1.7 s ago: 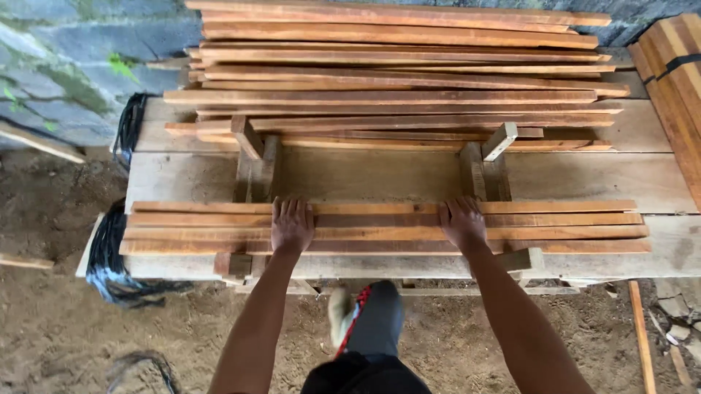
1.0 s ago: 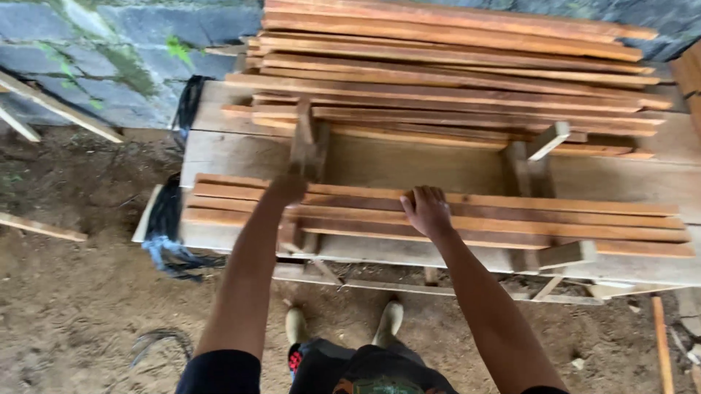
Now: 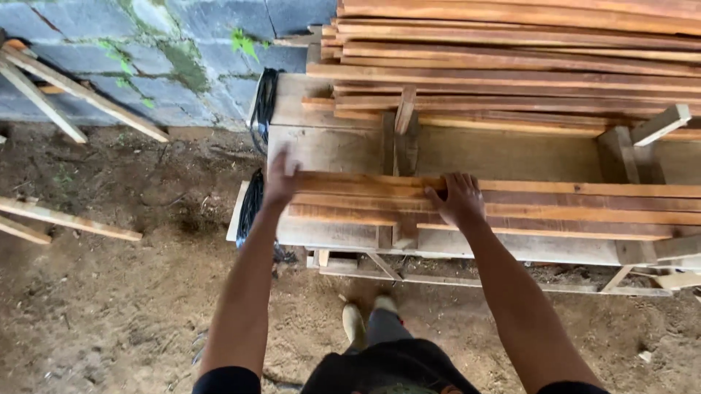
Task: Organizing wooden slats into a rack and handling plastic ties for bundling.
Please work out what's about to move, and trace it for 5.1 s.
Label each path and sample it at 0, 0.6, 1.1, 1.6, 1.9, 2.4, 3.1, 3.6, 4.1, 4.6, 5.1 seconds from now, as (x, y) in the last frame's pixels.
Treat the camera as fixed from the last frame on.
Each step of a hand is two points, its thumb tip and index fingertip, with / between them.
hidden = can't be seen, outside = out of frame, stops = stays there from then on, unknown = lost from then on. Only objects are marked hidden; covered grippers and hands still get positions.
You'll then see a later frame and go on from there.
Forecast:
black plastic tie strip: hidden hidden hidden hidden hidden (265, 220) (245, 201) (241, 162) (260, 152) (317, 196) (366, 160)
left hand: (300, 166)/(287, 145) (300, 178)/(300, 166) (312, 178)/(303, 160) (286, 213)/(289, 203) (263, 211)/(259, 213) (267, 215)/(263, 215) (233, 193)/(238, 194) (234, 174)/(236, 175) (227, 255)/(231, 256) (277, 265)/(282, 259) (354, 233)/(364, 235)
right hand: (427, 192)/(444, 179) (425, 189)/(435, 181) (402, 186)/(420, 179) (325, 192)/(341, 166) (326, 191)/(343, 163) (329, 196)/(343, 171) (329, 193)/(347, 169) (234, 157)/(240, 171) (286, 66)/(275, 79) (339, 132)/(342, 139) (373, 119)/(369, 128)

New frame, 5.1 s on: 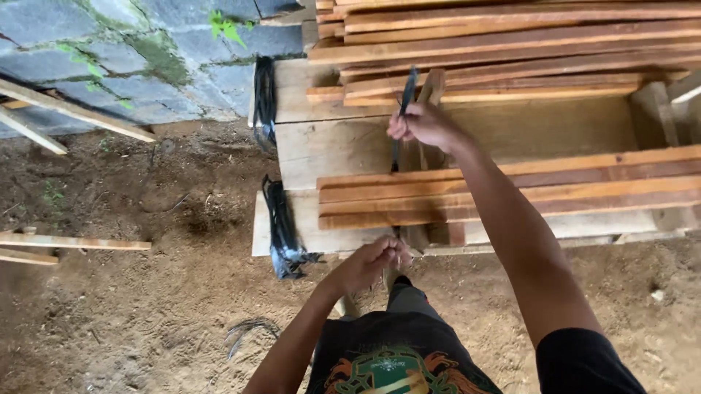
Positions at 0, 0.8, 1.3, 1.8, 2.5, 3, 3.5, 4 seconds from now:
black plastic tie strip: (395, 166) (396, 194) (397, 192) (402, 189) (399, 200) (399, 194) stops
left hand: (393, 251)/(403, 251) (400, 150)/(406, 160) (397, 127)/(403, 139) (364, 168)/(363, 164) (394, 173)/(400, 183) (393, 160)/(402, 172) (383, 147)/(395, 155) (385, 155)/(393, 176)
right hand: (396, 117)/(392, 127) (395, 169)/(396, 163) (399, 188)/(399, 191) (403, 145)/(409, 150) (419, 184)/(420, 187) (409, 168)/(398, 161) (410, 171)/(397, 169) (423, 153)/(416, 153)

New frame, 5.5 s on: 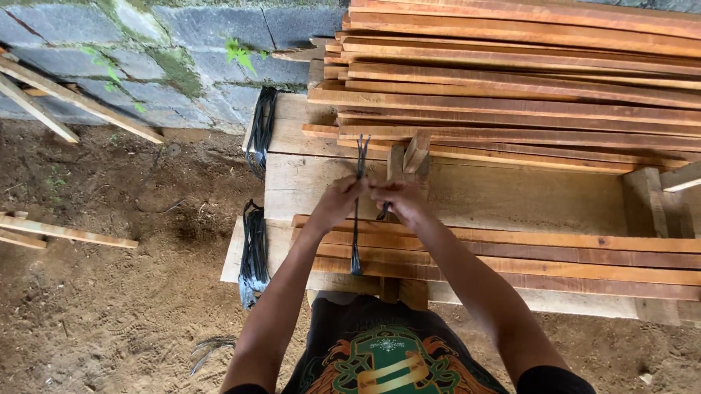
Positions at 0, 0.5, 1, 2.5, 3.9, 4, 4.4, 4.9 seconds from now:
bundle of reddish wooden slats: (533, 259) (533, 259) (533, 259) (533, 259) (522, 249) stops
left hand: (366, 179)/(362, 196) (372, 182)/(369, 193) (361, 206)/(361, 219) (372, 193)/(377, 204) (358, 226)/(364, 241) (355, 227)/(358, 245) (363, 230)/(370, 230) (358, 232)/(368, 234)
right hand: (373, 192)/(374, 189) (370, 223)/(369, 217) (374, 193)/(373, 195) (385, 210)/(380, 209) (358, 171)/(361, 182) (351, 176)/(356, 188) (359, 176)/(360, 183) (364, 180)/(363, 184)

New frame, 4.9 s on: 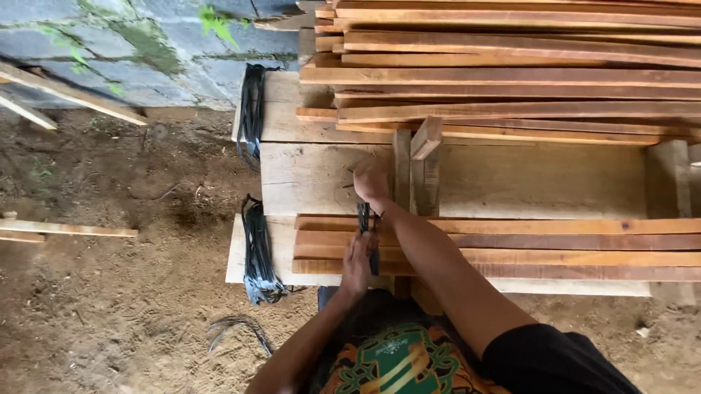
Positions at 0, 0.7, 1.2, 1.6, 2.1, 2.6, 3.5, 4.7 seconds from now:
left hand: (367, 234)/(377, 234) (363, 232)/(373, 244) (371, 242)/(382, 246) (368, 238)/(368, 230) (355, 229)/(369, 235) (347, 178)/(346, 189) (372, 202)/(363, 216) (378, 215)/(369, 208)
right hand: (367, 169)/(366, 173) (354, 169)/(361, 179) (366, 178)/(369, 180) (361, 168)/(361, 179) (379, 157)/(376, 168) (386, 223)/(373, 216) (382, 232)/(366, 212) (357, 180)/(353, 165)

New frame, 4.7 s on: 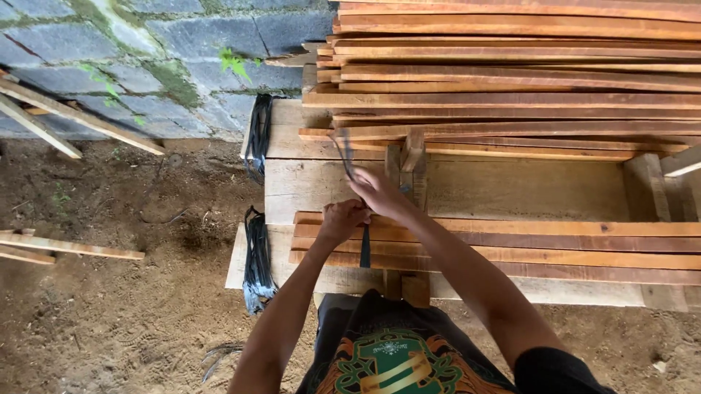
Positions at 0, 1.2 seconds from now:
right hand: (350, 179)/(347, 168) (371, 221)/(373, 214)

